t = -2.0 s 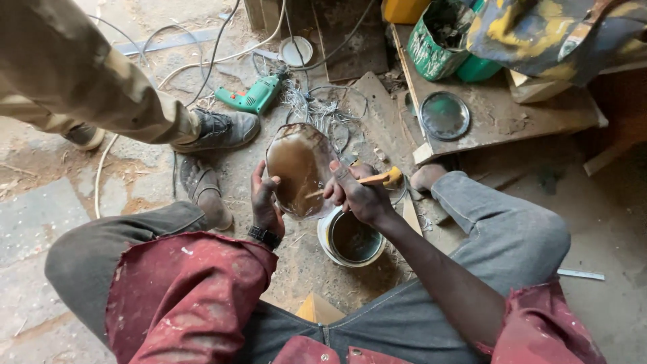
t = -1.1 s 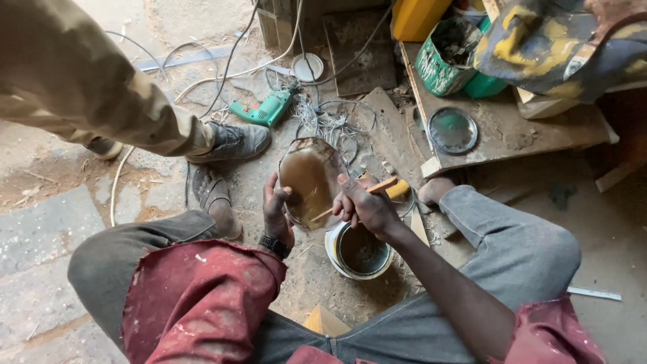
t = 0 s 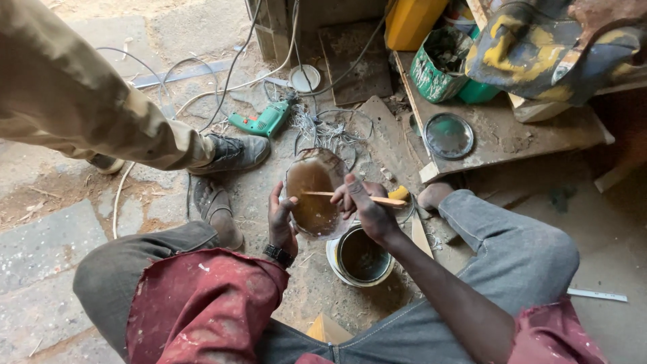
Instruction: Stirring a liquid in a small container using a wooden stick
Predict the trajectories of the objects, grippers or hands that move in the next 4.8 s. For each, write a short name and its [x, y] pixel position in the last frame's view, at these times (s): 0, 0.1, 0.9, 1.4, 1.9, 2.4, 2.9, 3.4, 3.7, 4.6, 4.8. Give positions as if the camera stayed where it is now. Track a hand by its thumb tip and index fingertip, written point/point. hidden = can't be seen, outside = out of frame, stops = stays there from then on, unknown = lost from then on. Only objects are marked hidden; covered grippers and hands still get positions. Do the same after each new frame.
wooden stirring stick: [355, 198] [348, 202] [351, 200] [353, 190] [357, 196] [342, 205] [347, 198] [360, 196] [351, 198] [349, 201] [343, 209]
right hand: [347, 173]/[346, 209] [337, 179]/[341, 213] [335, 178]/[340, 211] [349, 165]/[347, 203] [345, 171]/[350, 208] [325, 184]/[336, 220] [342, 174]/[341, 212] [353, 165]/[354, 204] [340, 172]/[342, 207] [331, 180]/[338, 212] [325, 187]/[333, 220]

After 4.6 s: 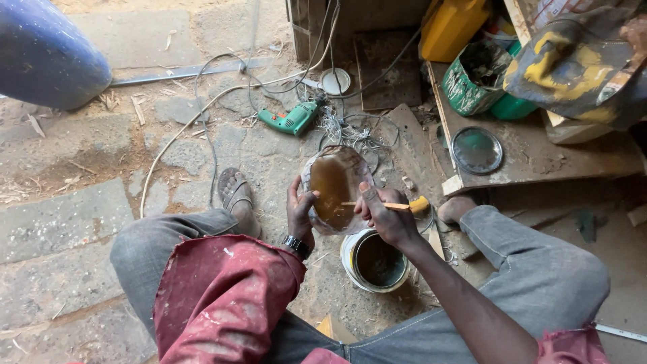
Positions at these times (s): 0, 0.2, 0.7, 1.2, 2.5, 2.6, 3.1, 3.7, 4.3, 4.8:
small cut plastic container: [338, 190] [336, 189] [339, 192] [342, 194] [354, 202] stops
wooden stirring stick: [375, 205] [369, 212] [382, 200] [404, 197] [404, 202] [383, 207] [392, 202] [372, 205] [377, 208] [385, 205]
left hand: [317, 193]/[299, 178] [316, 192]/[299, 176] [319, 193]/[301, 173] [318, 197]/[304, 177] [328, 199]/[319, 181] [327, 198]/[318, 180] [321, 196]/[314, 179] [327, 198]/[314, 174] [328, 200]/[317, 179] [323, 199]/[315, 179]
right hand: [359, 182]/[363, 215] [353, 189]/[358, 222] [369, 175]/[370, 207] [409, 165]/[392, 203] [395, 171]/[383, 207] [374, 177]/[369, 215] [375, 174]/[369, 211] [356, 185]/[359, 217] [370, 187]/[363, 193] [370, 179]/[362, 216]

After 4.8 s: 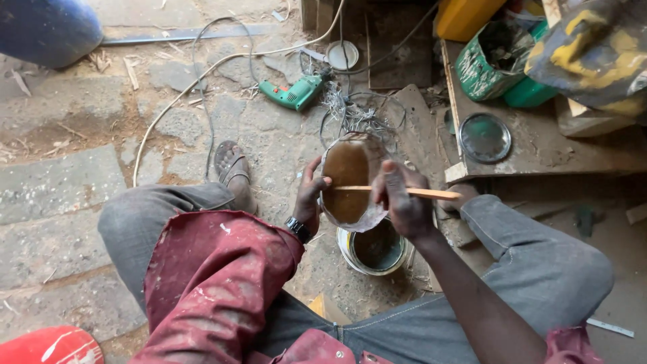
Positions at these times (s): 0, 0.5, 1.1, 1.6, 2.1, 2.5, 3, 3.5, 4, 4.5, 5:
wooden stirring stick: [396, 191] [383, 199] [395, 195] [383, 194] [402, 183] [418, 186] [401, 185] [416, 185] [389, 194] [396, 188] [412, 186]
left hand: [327, 181]/[319, 159] [329, 181]/[319, 156] [327, 182]/[317, 158] [326, 181]/[316, 156] [326, 184]/[316, 153] [335, 190]/[320, 146] [330, 186]/[318, 149] [334, 191]/[324, 152] [333, 186]/[321, 155] [327, 183]/[314, 158] [318, 177]/[308, 153]
right hand: [382, 162]/[370, 201] [364, 173]/[363, 205] [375, 167]/[370, 200] [367, 167]/[364, 203] [389, 156]/[379, 187] [420, 159]/[400, 184] [385, 158]/[380, 190] [398, 156]/[382, 179] [367, 172]/[366, 198] [379, 165]/[372, 188] [395, 160]/[388, 192]

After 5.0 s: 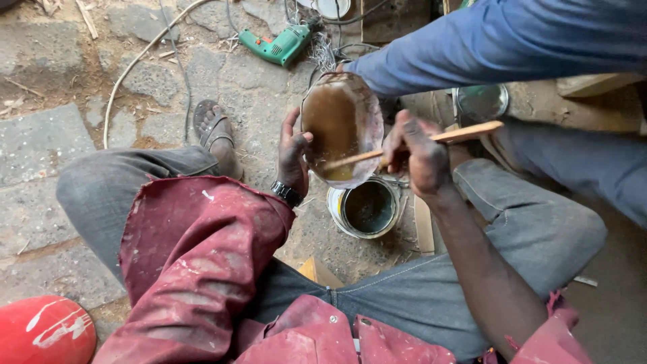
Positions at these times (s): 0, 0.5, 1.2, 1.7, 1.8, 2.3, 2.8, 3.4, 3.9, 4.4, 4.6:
wooden stirring stick: [412, 146] [408, 147] [422, 139] [415, 143] [406, 144] [421, 143] [409, 150] [408, 150] [408, 151] [410, 149] [397, 151]
right hand: [396, 116]/[386, 153] [392, 112]/[384, 154] [414, 104]/[401, 139] [404, 110]/[394, 147] [394, 114]/[385, 148] [408, 109]/[397, 146] [395, 118]/[386, 154] [394, 118]/[385, 153] [390, 119]/[382, 157] [393, 118]/[387, 155] [391, 117]/[379, 154]

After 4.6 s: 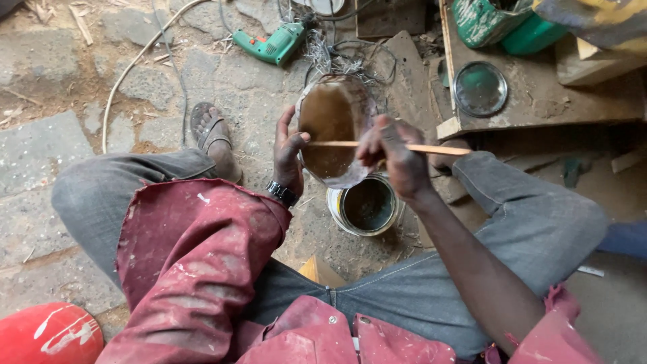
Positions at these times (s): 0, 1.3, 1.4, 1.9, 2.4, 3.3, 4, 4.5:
small cut plastic container: [337, 131] [335, 131] [337, 132] [320, 120] [330, 133] [338, 140] stops
wooden stirring stick: [389, 147] [393, 149] [404, 143] [371, 160] [387, 151] [389, 156] [390, 160] [374, 159]
left hand: [307, 135]/[292, 107] [307, 135]/[292, 108] [308, 136]/[293, 110] [292, 125]/[274, 107] [300, 138]/[285, 115] [310, 146]/[294, 115] stops
right hand: [382, 112]/[371, 150] [374, 118]/[367, 158] [396, 109]/[383, 146] [347, 132]/[350, 165] [367, 122]/[363, 161] [369, 121]/[361, 168] [373, 126]/[355, 171] [354, 133]/[350, 169]

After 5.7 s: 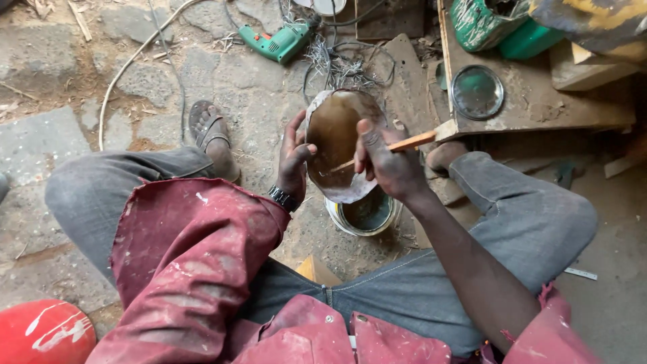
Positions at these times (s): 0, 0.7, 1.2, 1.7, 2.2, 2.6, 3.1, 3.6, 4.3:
wooden stirring stick: [382, 153] [400, 146] [385, 151] [398, 146] [375, 156] [390, 152] [376, 159] [386, 155] [386, 157]
right hand: [362, 123]/[357, 162] [384, 111]/[365, 159] [372, 117]/[357, 159] [382, 114]/[361, 156] [357, 126]/[346, 163] [368, 121]/[355, 160] [354, 131]/[347, 167] [362, 126]/[350, 166] [361, 126]/[350, 165]

